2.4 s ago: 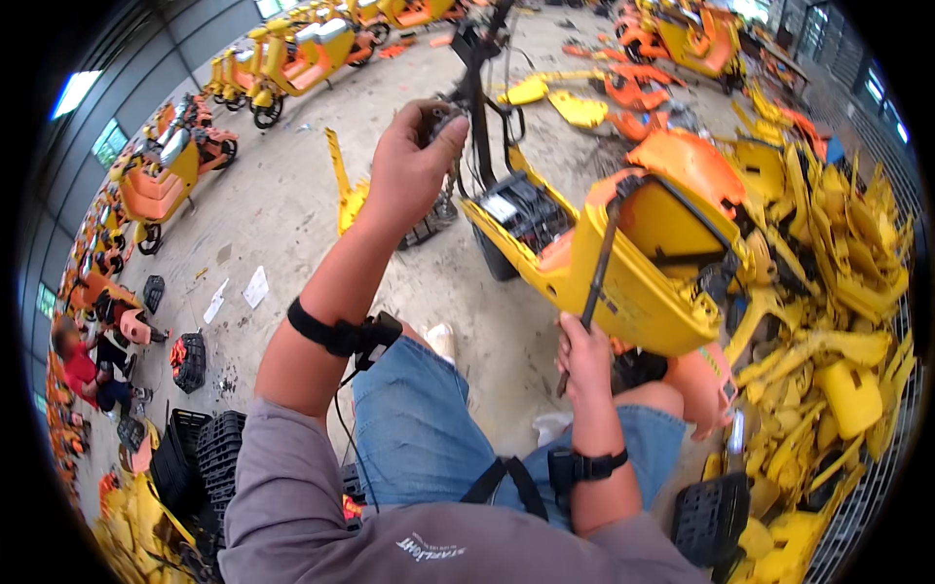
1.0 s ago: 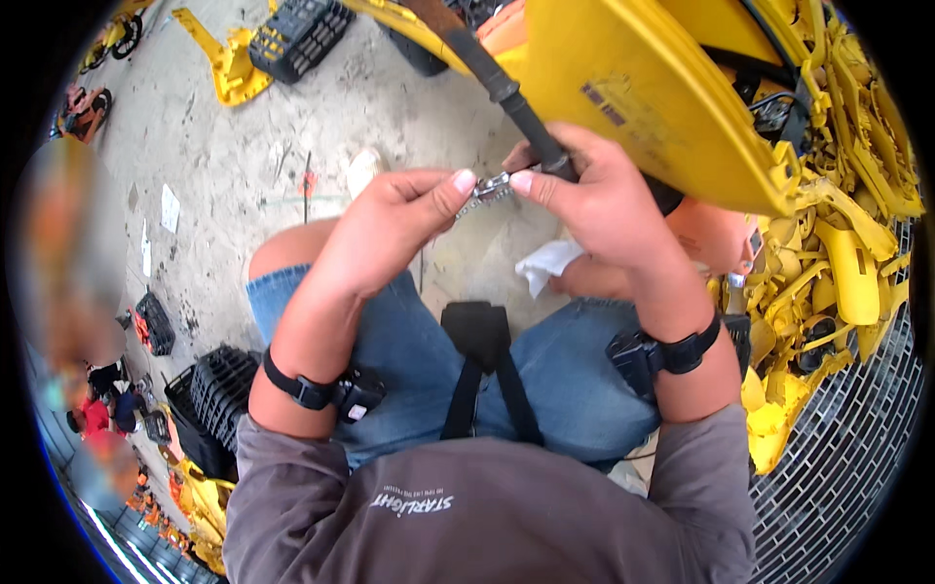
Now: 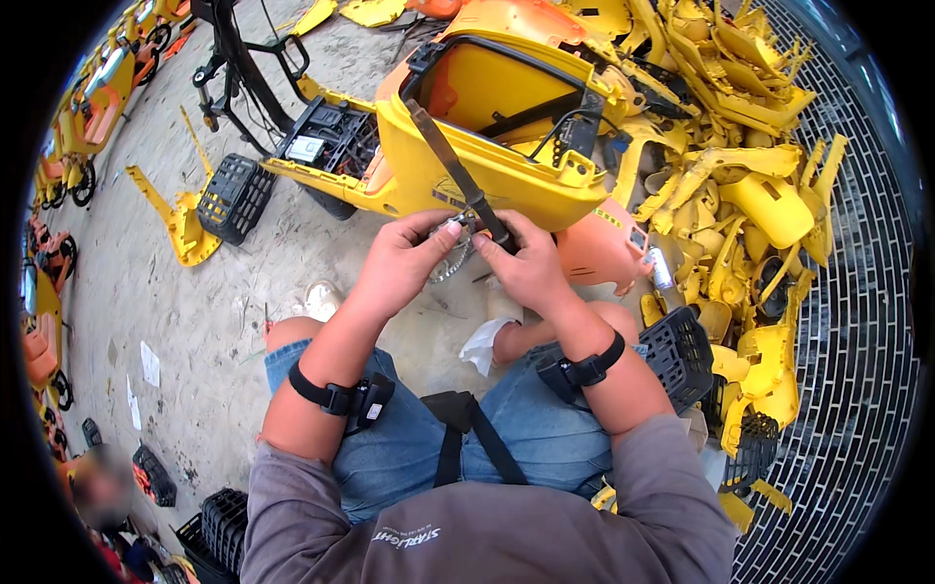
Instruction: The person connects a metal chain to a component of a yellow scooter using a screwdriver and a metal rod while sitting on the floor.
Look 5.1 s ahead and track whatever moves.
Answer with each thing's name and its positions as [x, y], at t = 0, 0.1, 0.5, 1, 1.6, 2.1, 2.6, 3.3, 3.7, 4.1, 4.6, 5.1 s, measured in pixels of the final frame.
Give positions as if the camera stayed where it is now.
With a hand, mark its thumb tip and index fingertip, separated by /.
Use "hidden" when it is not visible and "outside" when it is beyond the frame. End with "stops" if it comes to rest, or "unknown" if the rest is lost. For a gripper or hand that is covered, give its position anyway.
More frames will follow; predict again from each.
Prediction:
rusty threaded metal rod: [470, 191] [491, 188] [583, 193] [573, 215] [513, 205] [522, 197] [511, 210] [555, 231] [564, 228] [567, 226] [569, 240] [545, 254]
silver metal chain loop: [454, 245] [467, 243] [478, 183] [439, 159] [417, 155] [450, 195] [477, 251] [516, 269] [523, 264] [527, 265] [527, 268] [518, 275]
left hand: [458, 229]/[462, 219] [473, 225]/[478, 215] [482, 185]/[484, 170] [438, 162]/[443, 149] [418, 134]/[430, 120] [436, 190]/[456, 177] [478, 248]/[488, 240] [501, 258]/[516, 248] [502, 247]/[523, 241] [512, 261]/[524, 248] [522, 279]/[529, 253] [518, 286]/[527, 265]
right hand: [479, 241]/[480, 224] [492, 237]/[493, 222] [572, 248]/[571, 234] [536, 254]/[532, 249] [502, 243]/[499, 237] [503, 235]/[500, 231] [495, 257]/[488, 250] [535, 263]/[528, 264] [542, 260]/[537, 265] [546, 266]/[541, 266] [548, 278]/[543, 264] [540, 291]/[539, 282]

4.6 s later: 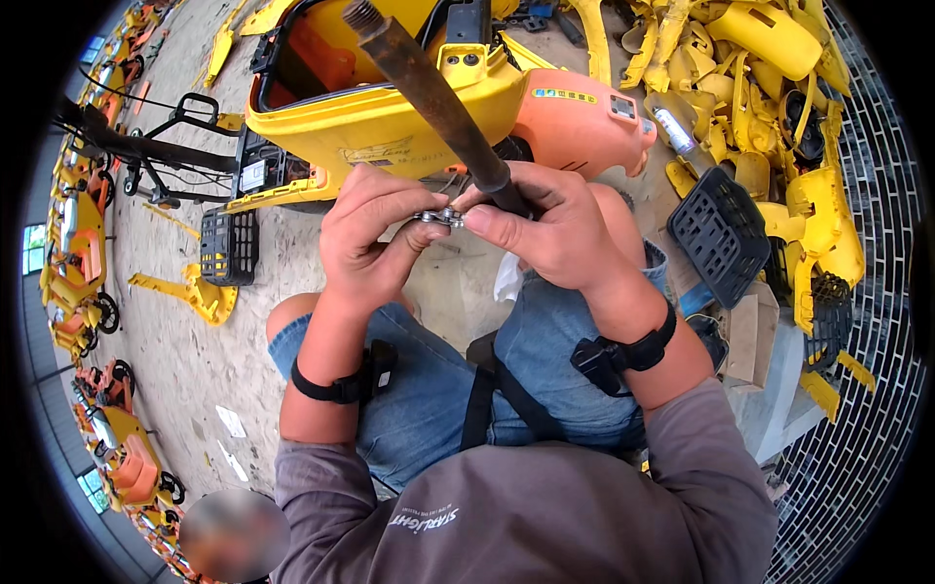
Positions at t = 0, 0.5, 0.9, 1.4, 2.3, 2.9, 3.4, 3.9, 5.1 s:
rusty threaded metal rod: [479, 158] [456, 189] [440, 198] [430, 212] [422, 326] [517, 227] hidden hidden [415, 160]
silver metal chain loop: [441, 218] [435, 230] [430, 242] [441, 249] [412, 273] [459, 283] [465, 306] [457, 342] [413, 246]
left hand: [449, 229]/[437, 198] [445, 240]/[442, 213] [429, 250]/[424, 230] [419, 245]/[413, 228] [395, 284]/[391, 261] [435, 285]/[437, 269] [455, 305]/[468, 286] [453, 360]/[482, 326] [382, 219]/[379, 207]
right hand: [469, 220]/[460, 204] [466, 240]/[468, 226] [451, 258]/[455, 243] [446, 276]/[456, 237] [470, 291]/[414, 257] [505, 247]/[485, 225] [500, 290]/[433, 306] [493, 329]/[432, 336] [409, 195]/[416, 187]

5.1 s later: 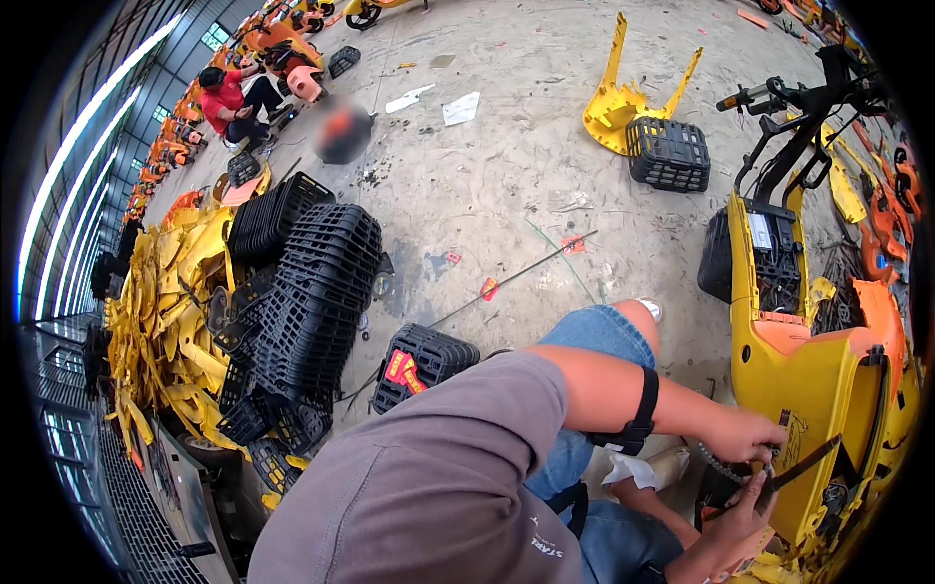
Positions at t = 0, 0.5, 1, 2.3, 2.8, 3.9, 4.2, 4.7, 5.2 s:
rusty threaded metal rod: [782, 479] [781, 466] [785, 450] [776, 456] [763, 456] [763, 432] [755, 430] [756, 441] [758, 439]
silver metal chain loop: [730, 467] [768, 455] [759, 447] [744, 443] [737, 449] [719, 436] [708, 438] stops
left hand: [763, 464]/[766, 453] [766, 462]/[768, 450] [760, 444]/[766, 433] [747, 447]/[759, 435] [739, 445]/[755, 440] [738, 429]/[739, 421] [732, 421]/[731, 415] [738, 427]/[739, 419] [736, 428]/[737, 420]
right hand: [765, 473]/[762, 467] [765, 465]/[766, 453] [771, 446]/[768, 440] [756, 460]/[757, 453] [741, 463]/[746, 455] [757, 429]/[750, 432] [752, 426]/[747, 430] [756, 434]/[749, 436] [755, 434]/[749, 433]

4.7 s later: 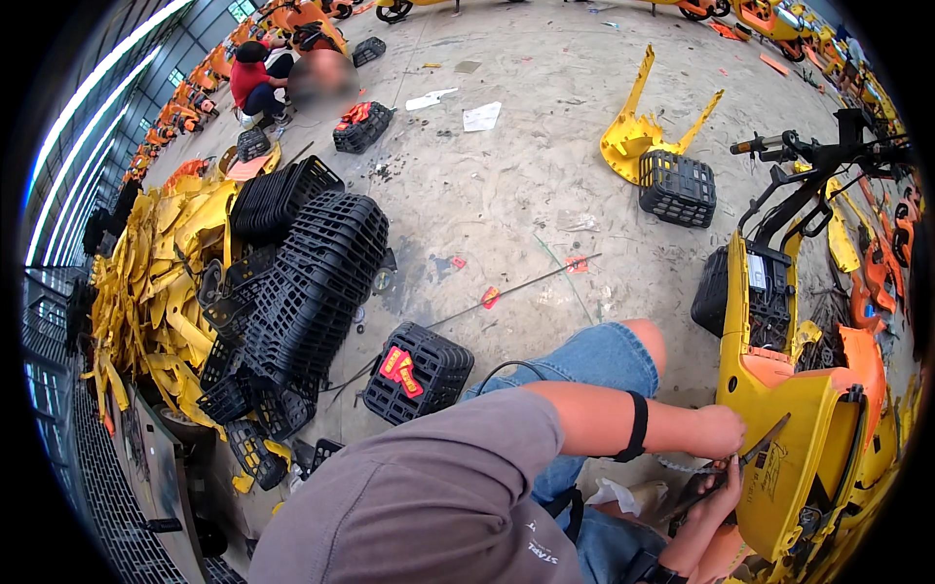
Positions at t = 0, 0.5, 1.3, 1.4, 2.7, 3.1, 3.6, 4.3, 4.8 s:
silver metal chain loop: [692, 463] [690, 465] [693, 467] [692, 467] [682, 466] [675, 475] [678, 477] [679, 476] [683, 466]
left hand: [722, 451]/[723, 443] [720, 452]/[720, 445] [714, 458]/[715, 450] [714, 458]/[714, 450] [708, 462]/[707, 455] [704, 466]/[701, 460] [708, 465]/[704, 459] [694, 453]/[698, 449] [699, 454]/[705, 446]
right hand: [738, 458]/[731, 459] [737, 458]/[731, 457] [733, 458]/[733, 452] [733, 458]/[732, 452] [730, 459]/[727, 458] [725, 463]/[724, 458] [731, 464]/[721, 466] [719, 462]/[712, 466] [719, 457]/[714, 459]

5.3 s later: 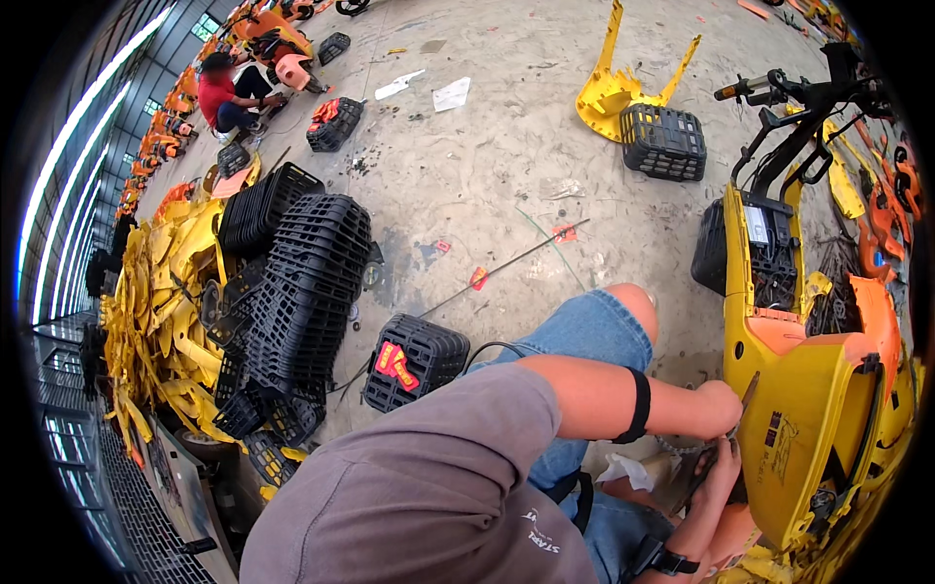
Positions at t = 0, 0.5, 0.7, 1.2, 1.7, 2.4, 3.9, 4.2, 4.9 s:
silver metal chain loop: [690, 445] [681, 447] [677, 449] [675, 453] [679, 448] [707, 438] [682, 424] stops
left hand: [706, 435]/[713, 423] [696, 441]/[706, 427] [692, 444]/[702, 429] [686, 447]/[697, 431] [693, 440]/[702, 429] [690, 433]/[698, 421] [691, 423]/[682, 411] [682, 420]/[682, 411] [672, 415]/[677, 408]
right hand: [725, 434]/[720, 437] [716, 439]/[712, 438] [713, 441]/[709, 442] [710, 441]/[705, 445] [713, 442]/[709, 444] [704, 430]/[706, 433] [699, 416]/[699, 410] stops

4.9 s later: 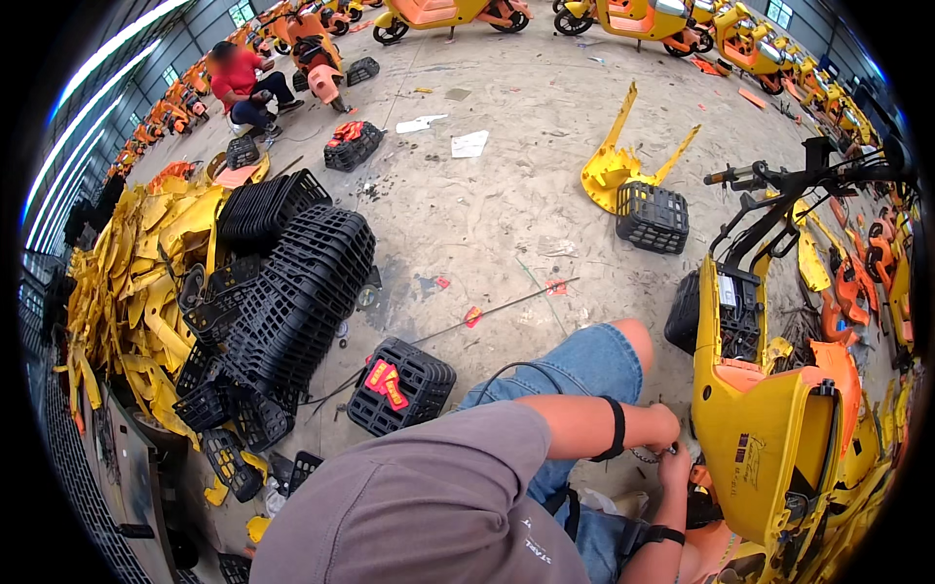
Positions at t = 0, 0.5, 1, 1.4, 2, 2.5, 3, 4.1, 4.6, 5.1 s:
left hand: [650, 446]/[653, 441] [652, 445]/[654, 441] [664, 451]/[664, 444] [665, 453]/[664, 444] [662, 448]/[667, 442] [658, 450]/[661, 440] [651, 454]/[652, 446] [636, 449]/[646, 444] [630, 442]/[640, 441] [648, 448]/[653, 443]
right hand: [666, 452]/[669, 444] [669, 446]/[673, 443] [662, 447]/[666, 445] [663, 446]/[664, 446] [664, 444]/[664, 447] [660, 446]/[660, 449] [654, 453]/[657, 449] [653, 445]/[655, 441] [647, 444]/[649, 441] [648, 444]/[650, 448]

